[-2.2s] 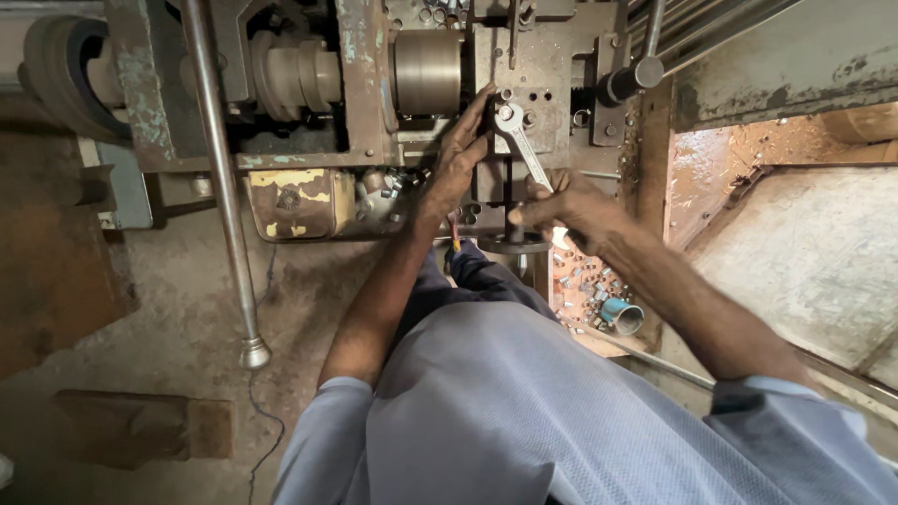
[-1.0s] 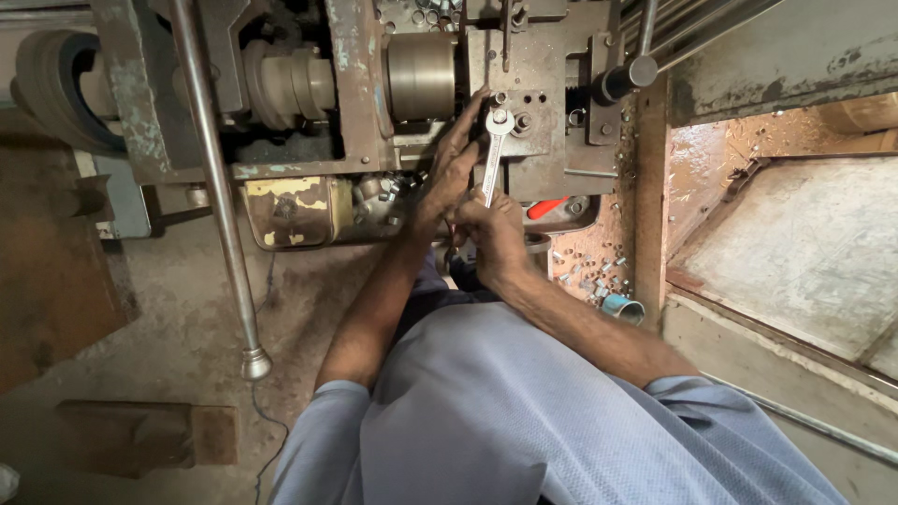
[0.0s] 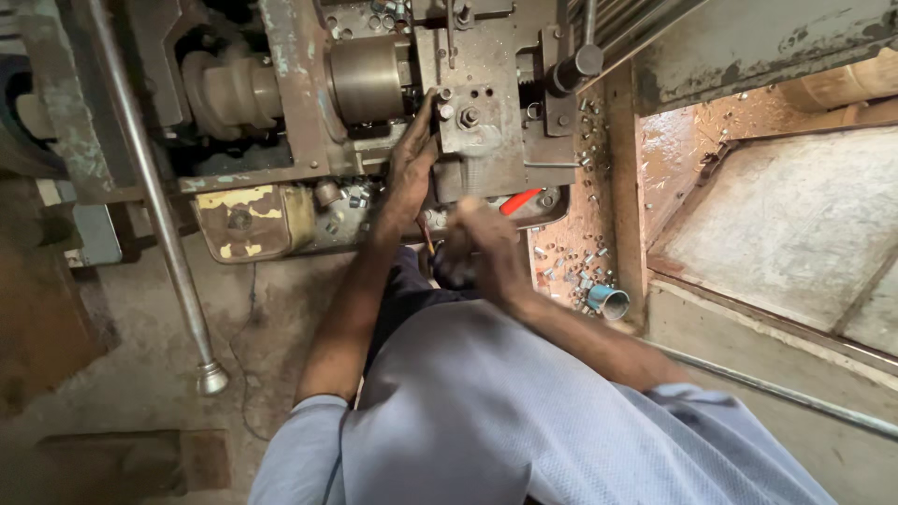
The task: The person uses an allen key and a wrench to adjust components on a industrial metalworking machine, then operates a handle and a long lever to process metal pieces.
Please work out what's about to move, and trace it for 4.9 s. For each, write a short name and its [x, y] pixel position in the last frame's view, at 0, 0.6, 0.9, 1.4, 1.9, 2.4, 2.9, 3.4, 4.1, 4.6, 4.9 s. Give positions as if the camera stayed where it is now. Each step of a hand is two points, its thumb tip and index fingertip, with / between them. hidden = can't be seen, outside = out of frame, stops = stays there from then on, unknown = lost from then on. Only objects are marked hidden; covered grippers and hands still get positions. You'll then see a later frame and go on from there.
silver open-end wrench: [501, 168] [551, 161] [576, 164] [533, 204] hidden hidden hidden hidden hidden hidden hidden
long steel lever with flared knob: [159, 199] [159, 199] [159, 199] [159, 199] [159, 199] [159, 199] [159, 199] [159, 199] [159, 199] [14, 104] [37, 95]
steel handle with round hub: [591, 20] [591, 20] [591, 20] [591, 20] [591, 20] [591, 20] [591, 20] [591, 20] [591, 20] outside outside
left hand: [441, 138]/[431, 93] [398, 259]/[382, 231] [372, 301]/[355, 281] [386, 324]/[378, 309] [465, 269]/[482, 254] [739, 202]/[751, 203] outside outside/[878, 366] [286, 326]/[287, 311] [109, 288]/[51, 283] [113, 281]/[136, 296]
right hand: [465, 217]/[450, 235] [558, 174]/[564, 162] [574, 177]/[588, 171] [513, 209]/[512, 200] [524, 233]/[521, 236] [533, 359]/[526, 362] [527, 385]/[517, 385] [535, 369]/[526, 370] [565, 53]/[572, 21] outside outside

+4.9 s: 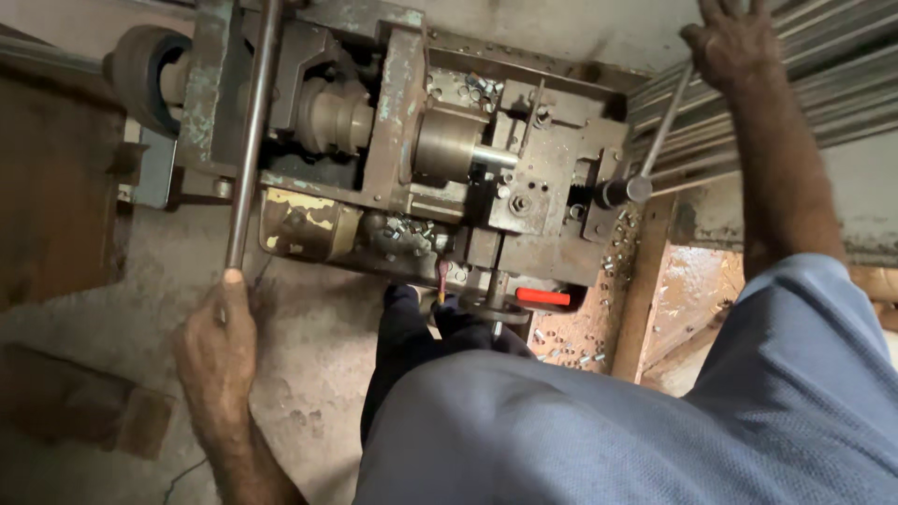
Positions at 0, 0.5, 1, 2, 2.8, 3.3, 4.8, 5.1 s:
long steel lever with flared knob: [254, 126] [256, 162] [267, 142] [257, 162] [258, 140] [194, 131] [168, 115] [190, 121]
steel handle with round hub: [668, 116] [705, 143] [737, 201] [630, 277] [629, 265] [628, 261] [621, 304] [621, 304]
left hand: [232, 277]/[233, 286] [217, 294]/[235, 323] [245, 281]/[245, 298] [249, 313]/[207, 262] [224, 301]/[201, 278] outside [65, 229]/[19, 227] [81, 228]/[37, 223]
right hand: [695, 52]/[690, 40] [744, 67]/[755, 66] [777, 224]/[806, 219] [618, 359]/[625, 352] [591, 312]/[618, 327] [604, 308]/[625, 332] [452, 293]/[457, 294] [458, 306]/[459, 296]

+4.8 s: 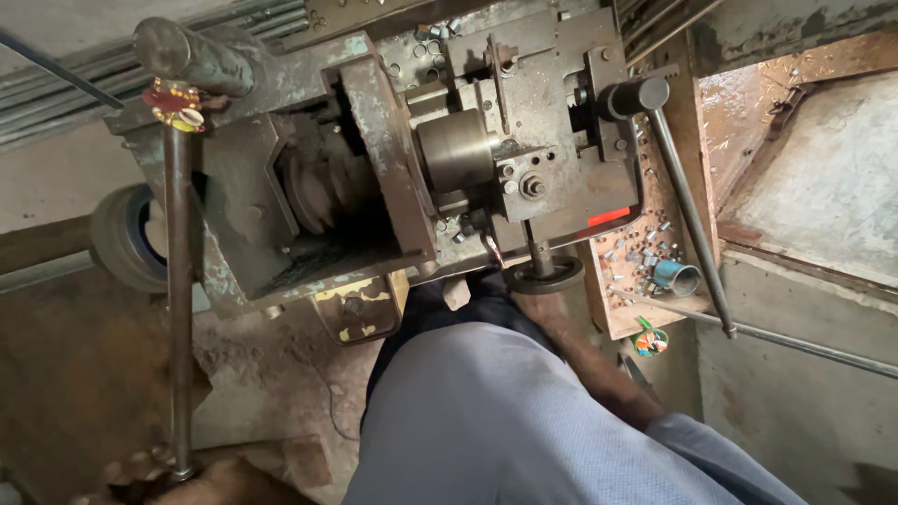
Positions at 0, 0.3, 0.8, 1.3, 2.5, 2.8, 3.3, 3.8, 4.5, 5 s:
long steel lever with flared knob: [180, 295] [204, 292] [203, 295] [182, 293] [171, 297] [175, 297] [176, 299] [171, 300] stops
left hand: [177, 463]/[140, 482] [192, 461]/[154, 478] [187, 456]/[148, 476] [129, 481]/[95, 491] [92, 484]/[85, 472] [94, 484]/[88, 471] stops
right hand: [512, 278]/[517, 276] [519, 280]/[515, 271] [523, 281]/[518, 274] [523, 276]/[520, 271] [559, 302]/[554, 318] [570, 284]/[566, 281] [519, 300]/[517, 309] [588, 276]/[554, 286] [613, 268]/[573, 283] [617, 263]/[582, 294]

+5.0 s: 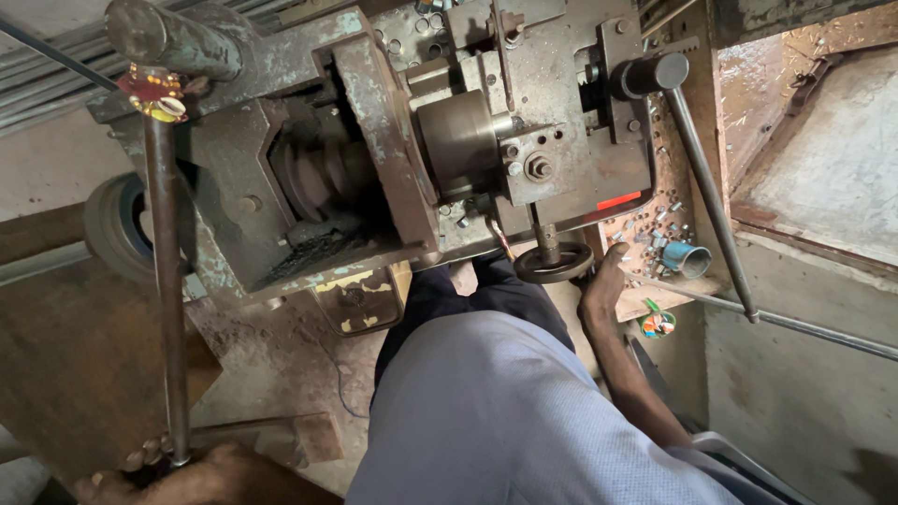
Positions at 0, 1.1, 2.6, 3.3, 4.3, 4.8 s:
left hand: [102, 465]/[99, 447] [101, 462]/[101, 442] [93, 488]/[75, 469] [94, 495]/[80, 467] [90, 497]/[79, 465] [93, 491]/[87, 450]
right hand: [626, 246]/[588, 276] [622, 239]/[574, 261] [559, 284]/[549, 297] [615, 245]/[577, 266] [606, 239]/[567, 256] [563, 281]/[555, 288]

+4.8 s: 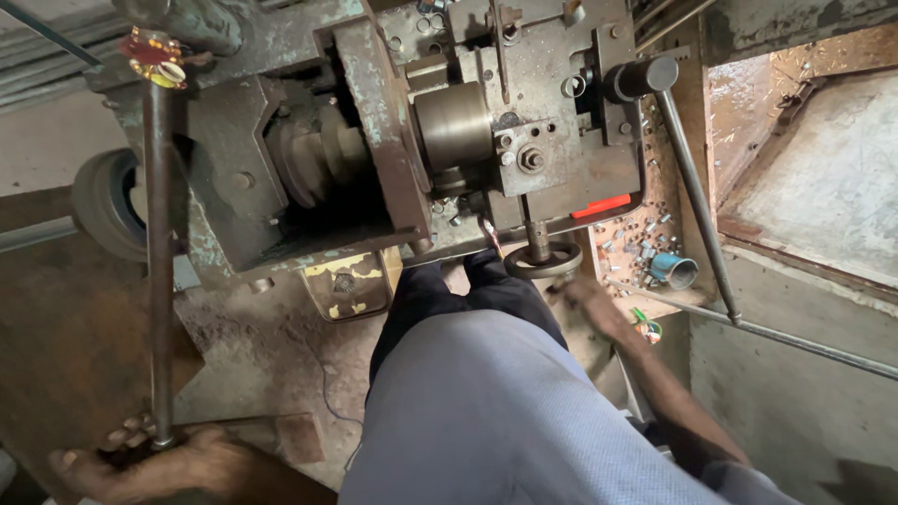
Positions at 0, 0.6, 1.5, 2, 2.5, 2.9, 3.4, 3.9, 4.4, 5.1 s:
left hand: [75, 478]/[71, 437] [68, 484]/[68, 447] [83, 481]/[67, 445] [83, 487]/[69, 444] [78, 485]/[96, 449] [79, 481]/[64, 444] [67, 477]/[73, 444] [85, 480]/[77, 445] [76, 476]/[74, 445] [93, 490]/[73, 447]
right hand: [556, 282]/[548, 289] [516, 296]/[513, 280] [611, 242]/[571, 259] [606, 237]/[563, 248] [510, 272]/[512, 290] [526, 299]/[533, 313] [511, 295]/[512, 286] [560, 267]/[548, 283] [610, 238]/[576, 268] [595, 238]/[554, 257]

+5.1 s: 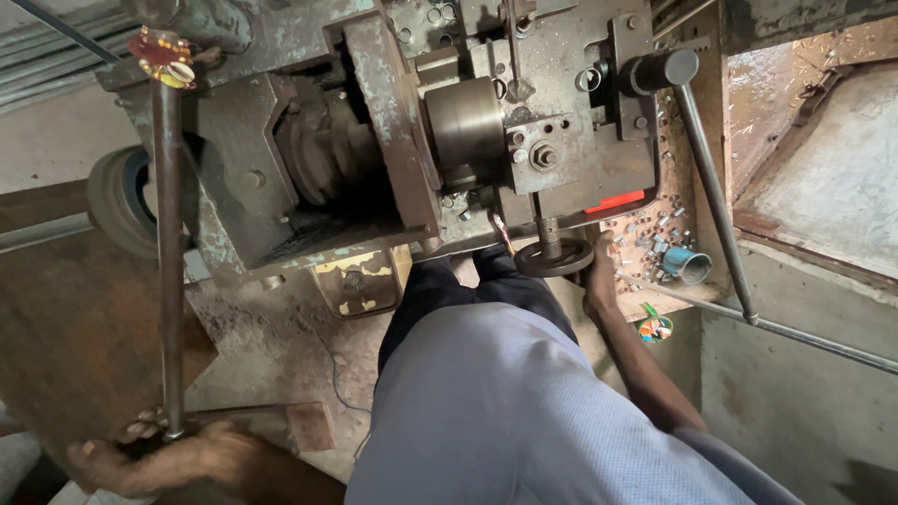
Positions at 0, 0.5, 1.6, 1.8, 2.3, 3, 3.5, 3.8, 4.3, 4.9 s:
left hand: [111, 473]/[92, 432] [222, 431]/[100, 450] [90, 464]/[95, 426] [88, 460]/[110, 428] [95, 460]/[79, 431] [99, 453]/[70, 428] [96, 452]/[94, 424] [96, 451]/[95, 426] [99, 444]/[78, 423] [93, 464]/[72, 436]
right hand: [608, 235]/[566, 254] [574, 269]/[568, 267] [539, 274]/[540, 291] [608, 239]/[577, 261] [616, 232]/[573, 249] [539, 268]/[539, 286] [521, 288]/[522, 298] [543, 269]/[537, 255] [525, 274]/[530, 287] [617, 236]/[580, 255]

